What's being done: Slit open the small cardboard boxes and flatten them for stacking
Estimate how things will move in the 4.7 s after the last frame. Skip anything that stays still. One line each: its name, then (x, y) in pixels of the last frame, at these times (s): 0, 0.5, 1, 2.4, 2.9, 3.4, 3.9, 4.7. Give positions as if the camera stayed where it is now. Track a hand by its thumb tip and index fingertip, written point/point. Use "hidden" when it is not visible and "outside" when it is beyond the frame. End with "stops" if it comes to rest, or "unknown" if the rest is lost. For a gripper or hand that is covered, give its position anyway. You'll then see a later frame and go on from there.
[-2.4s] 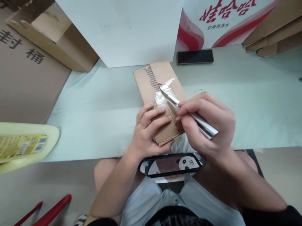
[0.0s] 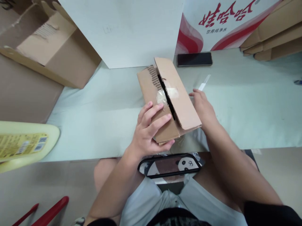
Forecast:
small cardboard box with a long torn strip: (168, 102) (167, 102) (172, 101) (168, 108) (168, 108) (170, 116) (167, 113) (152, 87)
left hand: (174, 141)/(172, 117) (175, 141)/(169, 113) (134, 131)/(116, 103) (123, 143)/(120, 116) (135, 126)/(127, 114) (142, 146)/(150, 125) (126, 133)/(104, 111) (116, 108)/(117, 98)
right hand: (185, 106)/(187, 96) (178, 123)/(181, 98) (209, 96)/(202, 89) (231, 105)/(199, 119) (224, 104)/(198, 118) (234, 110)/(208, 125) (242, 98)/(208, 104) (187, 107)/(184, 90)

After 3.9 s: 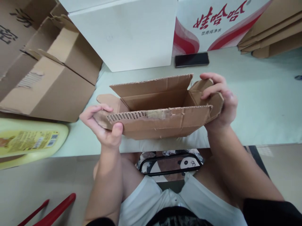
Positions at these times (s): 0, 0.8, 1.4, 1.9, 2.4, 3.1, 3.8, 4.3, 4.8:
small cardboard box with a long torn strip: (158, 108) (148, 86) (145, 87) (149, 88) (162, 87) (156, 88) (158, 101) (153, 95) (153, 95)
left hand: (123, 127)/(103, 107) (117, 107)/(117, 98) (137, 109)/(109, 97) (136, 109)/(109, 99) (142, 114)/(129, 98) (136, 111)/(127, 93) (140, 122)/(145, 111) (122, 105)/(117, 103) (130, 106)/(118, 102)
right hand: (224, 93)/(198, 100) (182, 105)/(179, 89) (170, 108)/(178, 90) (170, 109)/(183, 90) (175, 102)/(195, 85) (178, 102)/(185, 81) (176, 103)/(177, 101) (184, 98)/(184, 101) (183, 97)/(187, 90)

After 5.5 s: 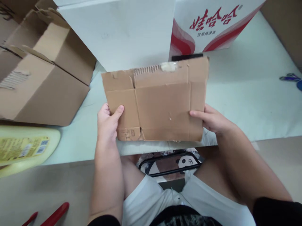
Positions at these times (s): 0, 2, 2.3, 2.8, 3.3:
small cardboard box with a long torn strip: (157, 100) (242, 23) stops
small cardboard box with a short torn patch: (39, 88) (39, 88) (39, 88) (45, 97) (36, 96)
left hand: (125, 104)/(116, 103) (102, 107)/(93, 99) (63, 117)/(52, 115) (19, 138)/(10, 142) (15, 138)/(12, 147)

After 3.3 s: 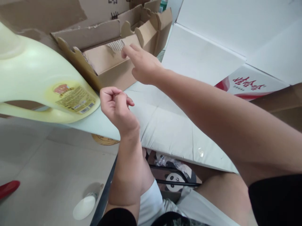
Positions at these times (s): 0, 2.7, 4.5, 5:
small cardboard box with a short torn patch: (101, 60) (210, 110) (206, 121) (200, 118)
small plain cardboard box with open flaps: (141, 35) (160, 84) (182, 76) (182, 76)
right hand: (136, 67)/(124, 61) (198, 72)/(189, 77) (283, 134)/(278, 122) (248, 137)/(244, 121)

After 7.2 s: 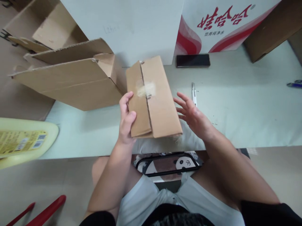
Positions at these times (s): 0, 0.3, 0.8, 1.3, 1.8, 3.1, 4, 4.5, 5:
silver utility knife: (194, 95) (194, 95) (194, 95) (194, 95) (194, 95) (221, 109) (191, 117) (210, 134) (225, 89)
small cardboard box with a short torn patch: (152, 99) (144, 101) (151, 102) (152, 94) (158, 97) (172, 106) (171, 105) (172, 104) (169, 100)
left hand: (133, 113)/(131, 94) (113, 101)/(129, 100) (122, 102)/(136, 103) (114, 109)/(124, 94) (148, 122)/(146, 99) (177, 147)/(174, 116) (177, 146)/(172, 116) (176, 146)/(171, 116) (171, 144)/(162, 109)
right hand: (189, 110)/(174, 94) (189, 119)/(182, 98) (191, 114)/(184, 102) (190, 102)/(176, 98) (189, 105)/(190, 97) (208, 119)/(205, 112) (185, 120)/(181, 125) (198, 128)/(194, 139) (214, 99)/(215, 89)

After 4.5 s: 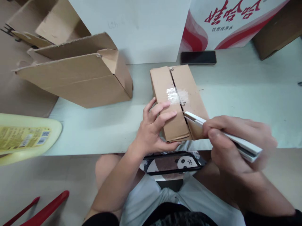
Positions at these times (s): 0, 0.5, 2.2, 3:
silver utility knife: (222, 133) (235, 87) hidden hidden
small cardboard box with a short torn patch: (177, 102) (176, 98) (176, 113) (173, 104)
left hand: (181, 145)/(177, 115) (176, 143)/(168, 107) unknown
right hand: (208, 126)/(203, 139) (222, 97)/(223, 87) (205, 94)/(204, 93) (228, 89)/(229, 86)

